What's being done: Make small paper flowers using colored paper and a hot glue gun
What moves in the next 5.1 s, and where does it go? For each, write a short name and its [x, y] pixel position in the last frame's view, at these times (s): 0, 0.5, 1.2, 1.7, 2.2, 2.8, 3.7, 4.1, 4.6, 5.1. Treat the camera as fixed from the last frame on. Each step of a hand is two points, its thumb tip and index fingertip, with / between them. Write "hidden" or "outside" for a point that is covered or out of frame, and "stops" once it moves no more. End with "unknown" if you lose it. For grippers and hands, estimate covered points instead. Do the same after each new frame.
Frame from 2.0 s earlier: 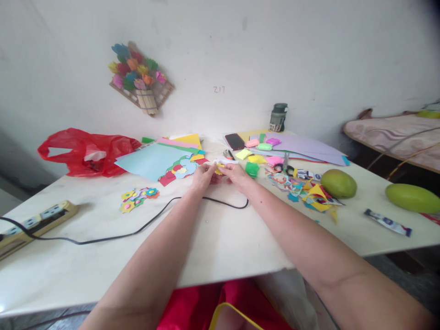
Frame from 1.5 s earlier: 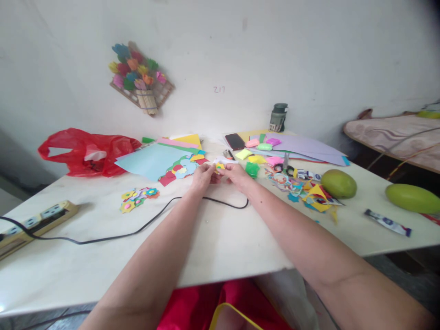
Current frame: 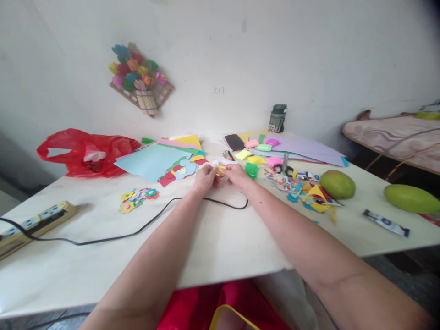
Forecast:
left hand: [219, 167]/[216, 173] [219, 167]/[215, 174] [224, 172]/[214, 170] [224, 175]/[217, 168] [223, 172]/[215, 168] [217, 167]/[213, 176] [216, 167]/[212, 175] [216, 166]/[214, 175] [217, 174]/[215, 175] [217, 173]/[215, 175]

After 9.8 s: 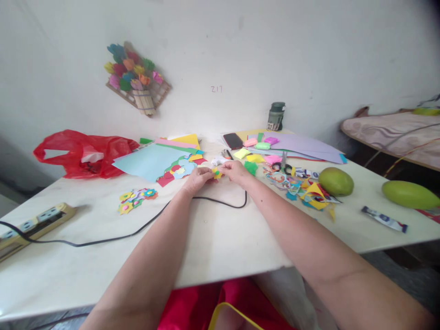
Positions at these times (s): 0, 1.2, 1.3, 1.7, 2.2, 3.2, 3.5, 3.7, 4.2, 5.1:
yellow paper flower with green center: [217, 173] [215, 170] [215, 170] [215, 171] [218, 170] [217, 170] [210, 167] [184, 171] [150, 190] hidden
left hand: [215, 174]/[215, 181] [215, 173]/[214, 176] [214, 172]/[214, 176] [215, 173]/[215, 178] [217, 172]/[216, 179] [216, 172]/[214, 177] [208, 170]/[205, 174] [185, 175]/[180, 179] [147, 193]/[144, 194] [202, 165]/[204, 169]
right hand: [215, 169]/[220, 173] [217, 168]/[220, 173] [217, 168]/[220, 173] [213, 169]/[217, 172] [213, 168]/[221, 174] [215, 165]/[219, 170] [217, 161]/[217, 169] [216, 166]/[215, 174] [176, 201]/[170, 194] [222, 164]/[220, 165]

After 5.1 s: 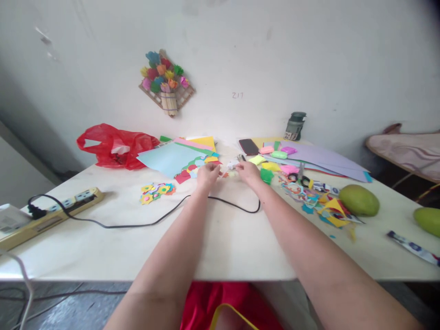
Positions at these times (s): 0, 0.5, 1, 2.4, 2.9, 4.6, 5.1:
orange paper flower: [225, 175] [225, 174] hidden [226, 177] [234, 179] [235, 186] [235, 186]
white hot glue gun: [232, 166] [232, 166] [233, 165] [235, 167] [239, 165] [249, 164] [249, 164]
left hand: [219, 167]/[220, 171] [219, 173]/[219, 174] [215, 170]/[216, 170] [228, 169]/[227, 176] [237, 176]/[231, 183] [229, 163]/[227, 169] [230, 163]/[229, 167]
right hand: [237, 168]/[235, 168] [230, 176]/[227, 172] [224, 175]/[222, 176] [228, 171]/[228, 174] [239, 165]/[238, 164] [226, 168]/[231, 179] [253, 153]/[253, 160]

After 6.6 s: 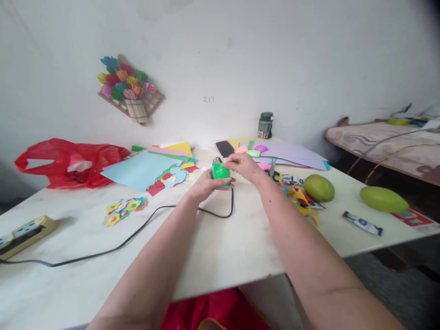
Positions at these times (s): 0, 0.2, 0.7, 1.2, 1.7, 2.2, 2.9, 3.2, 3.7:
green clay packet: [221, 172] [214, 172] [213, 174] [212, 175] [213, 176] [212, 178] stops
left hand: [229, 180]/[229, 171] [225, 183]/[223, 177] [223, 182]/[220, 178] [223, 183]/[219, 179] [224, 184]/[221, 179] [222, 183]/[222, 179] stops
right hand: [223, 164]/[227, 167] [222, 164]/[221, 165] [221, 170]/[217, 169] [220, 173]/[218, 170] [217, 173]/[217, 172] [217, 169]/[212, 168] [214, 174]/[213, 171] [214, 174]/[212, 169] [213, 174]/[213, 167]

